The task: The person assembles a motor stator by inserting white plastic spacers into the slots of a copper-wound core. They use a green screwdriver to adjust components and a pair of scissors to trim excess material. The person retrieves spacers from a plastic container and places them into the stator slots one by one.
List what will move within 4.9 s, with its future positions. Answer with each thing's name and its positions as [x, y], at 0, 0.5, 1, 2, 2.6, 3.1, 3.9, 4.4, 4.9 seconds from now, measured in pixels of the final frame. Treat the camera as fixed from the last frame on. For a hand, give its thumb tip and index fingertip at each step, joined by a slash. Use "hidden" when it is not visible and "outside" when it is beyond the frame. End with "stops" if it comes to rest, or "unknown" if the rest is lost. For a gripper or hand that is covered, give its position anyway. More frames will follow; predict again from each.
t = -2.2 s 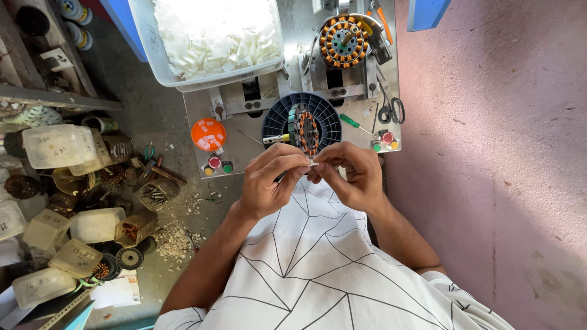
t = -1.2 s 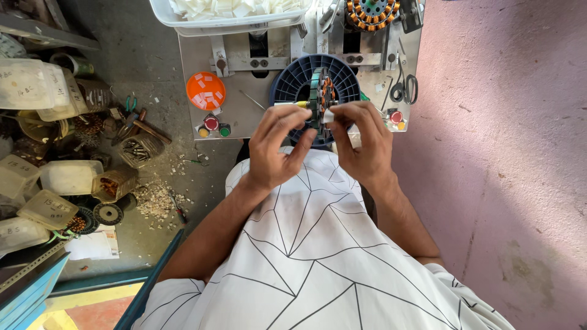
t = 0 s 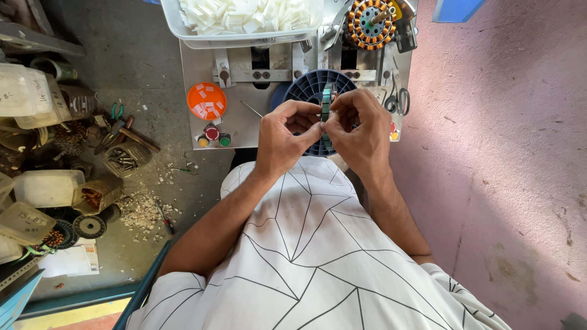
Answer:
green stator with copper windings and shaft: [328, 115] [325, 115] [321, 115] [326, 106] [324, 110] [320, 98] stops
left hand: [321, 124]/[321, 111] [315, 116]/[318, 110] [311, 115]/[316, 109] [315, 111]/[320, 106] [313, 115]/[313, 113] [307, 116]/[311, 99] [318, 103]/[316, 105] [314, 108]/[316, 104] [314, 123]/[313, 110]
right hand: [335, 112]/[337, 106] [333, 114]/[334, 107] [325, 116]/[327, 108] [329, 112]/[331, 104] [329, 116]/[330, 107] [325, 114]/[325, 99] [317, 128]/[327, 104] [319, 126]/[328, 108] [318, 127]/[329, 109]

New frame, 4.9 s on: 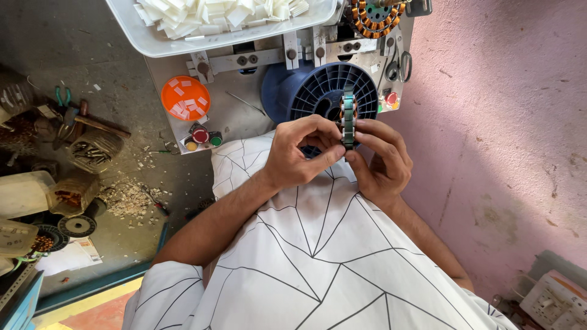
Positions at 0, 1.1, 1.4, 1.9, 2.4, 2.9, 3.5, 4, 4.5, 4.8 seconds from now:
small white plastic spacer: hidden hidden hidden hidden hidden hidden outside outside [342, 15] [352, 76]
left hand: [341, 149]/[339, 135] [343, 153]/[343, 128] [336, 138]/[337, 126] [341, 156]/[340, 134] [342, 157]/[338, 140] [239, 17]/outside outside outside [282, 1]/outside [348, 82]/[350, 72]
right hand: [344, 152]/[358, 134] [347, 152]/[357, 130] [346, 154]/[356, 132] [341, 148]/[351, 131] [346, 163]/[351, 138] [404, 119]/[399, 97] [407, 132]/[400, 119] [370, 86]/[374, 77] [352, 20]/[355, 12] [355, 77]/[359, 67]

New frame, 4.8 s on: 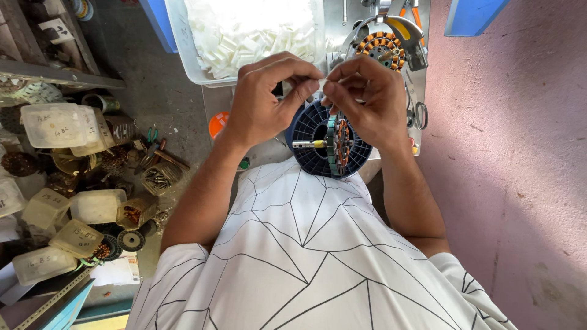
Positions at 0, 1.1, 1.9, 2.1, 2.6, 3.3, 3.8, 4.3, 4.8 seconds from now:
green stator with copper windings and shaft: [337, 143] [337, 143] [342, 146] [343, 138] [343, 136] [347, 130] stops
small white plastic spacer: [322, 83] [349, 147] [349, 135] [345, 140] [346, 140] [348, 139] hidden hidden hidden
left hand: [316, 85]/[316, 78] [341, 153]/[344, 148] [350, 182]/[348, 111] [355, 172]/[348, 115] [352, 171]/[349, 112] [343, 155]/[335, 136] [332, 142]/[335, 136] [330, 140]/[333, 136] [328, 134]/[331, 134]
right hand: [326, 85]/[332, 80] [350, 150]/[355, 147] [354, 138]/[355, 129] [353, 143]/[351, 137] [349, 147]/[346, 140] [349, 142]/[351, 135] [350, 143]/[353, 137] [343, 141]/[347, 135] [344, 146]/[341, 137]

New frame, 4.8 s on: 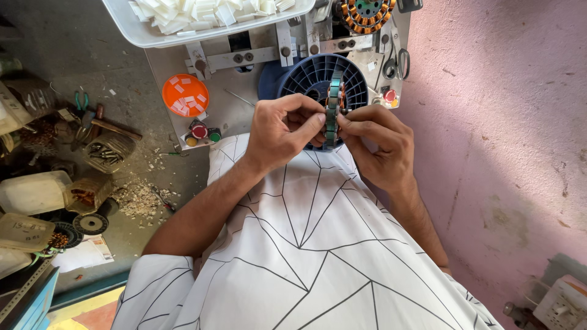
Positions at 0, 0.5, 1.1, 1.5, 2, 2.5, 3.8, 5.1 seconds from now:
green stator with copper windings and shaft: [335, 110] [339, 111] [344, 111] [339, 112] [330, 102] [322, 99] [319, 107] outside
clear spacer tub marked 11-BS: [208, 12] [208, 12] [208, 12] [208, 12] [208, 12] [208, 12] [208, 12] outside
left hand: [321, 118]/[324, 117] [322, 117]/[323, 112] [328, 116]/[324, 109] [330, 124]/[327, 115] [337, 146]/[332, 126] [337, 142]/[327, 114] [354, 153]/[352, 97] [126, 60]/[110, 54]
right hand: [341, 130]/[339, 122] [339, 126]/[343, 116] [342, 117]/[343, 115] [345, 117]/[348, 113] [345, 123]/[349, 117] [353, 118]/[352, 116] [358, 114]/[359, 111] [275, 153]/[275, 133]

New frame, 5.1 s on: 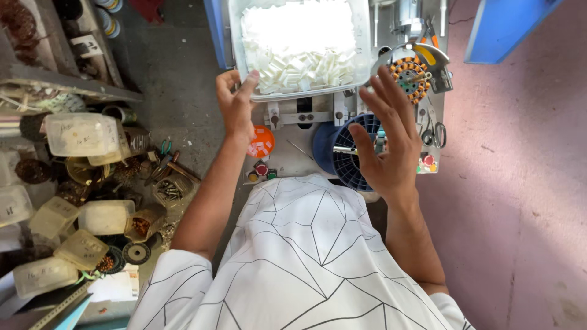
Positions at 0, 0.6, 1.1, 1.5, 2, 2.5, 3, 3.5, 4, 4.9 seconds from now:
clear spacer tub marked 11-BS: [300, 44] [302, 102] [281, 185] [225, 224] [140, 267] [109, 247] [67, 259] [69, 242] [133, 214] hidden
clear lid marked 11-BS: [303, 96] [313, 112] [289, 178] [222, 217] [117, 185] [134, 234] [87, 246] [78, 234] [135, 212] hidden
lidded plastic tub marked 14-BC: [82, 135] [82, 135] [82, 135] [82, 135] [82, 135] [82, 135] [82, 135] [82, 135] [82, 135] [74, 156]
left hand: [252, 71]/[238, 71] [280, 162]/[248, 140] [280, 270]/[238, 237] outside/[97, 303] outside outside outside outside/[7, 307] [171, 248]/[146, 274] [173, 256]/[152, 274]
right hand: [349, 122]/[361, 88] [395, 178]/[385, 165] [357, 149]/[325, 134] [258, 189]/[215, 161] [167, 183]/[135, 175] [44, 191]/[23, 201] outside [46, 218]/[48, 198] [121, 208]/[132, 189] [99, 156]/[113, 157]

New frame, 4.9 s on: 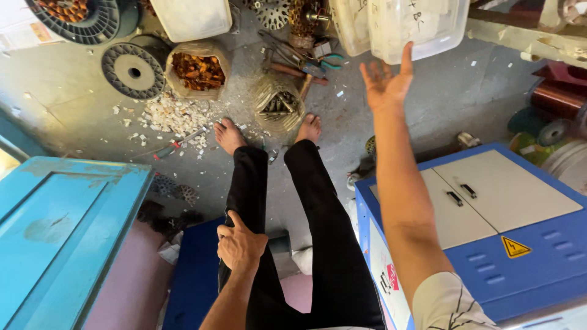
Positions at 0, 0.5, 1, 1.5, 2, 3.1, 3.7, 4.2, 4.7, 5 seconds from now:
lidded plastic tub marked 14-BC: [418, 20] [375, 5] [325, 77] [288, 131] stops
clear spacer tub marked 12-BS: [352, 25] [352, 25] [352, 25] outside [333, 56] outside hidden hidden hidden hidden
clear lid marked 12-BS: [358, 23] [358, 23] [358, 23] outside [336, 52] outside hidden hidden hidden hidden
left hand: [259, 239]/[226, 210] [258, 233]/[229, 203] [260, 231]/[231, 204] [251, 230]/[224, 203] [249, 243]/[216, 217] outside unknown
right hand: [409, 46]/[397, 49] [364, 49]/[377, 31] outside [347, 9]/[348, 15] [340, 103]/[350, 86] unknown

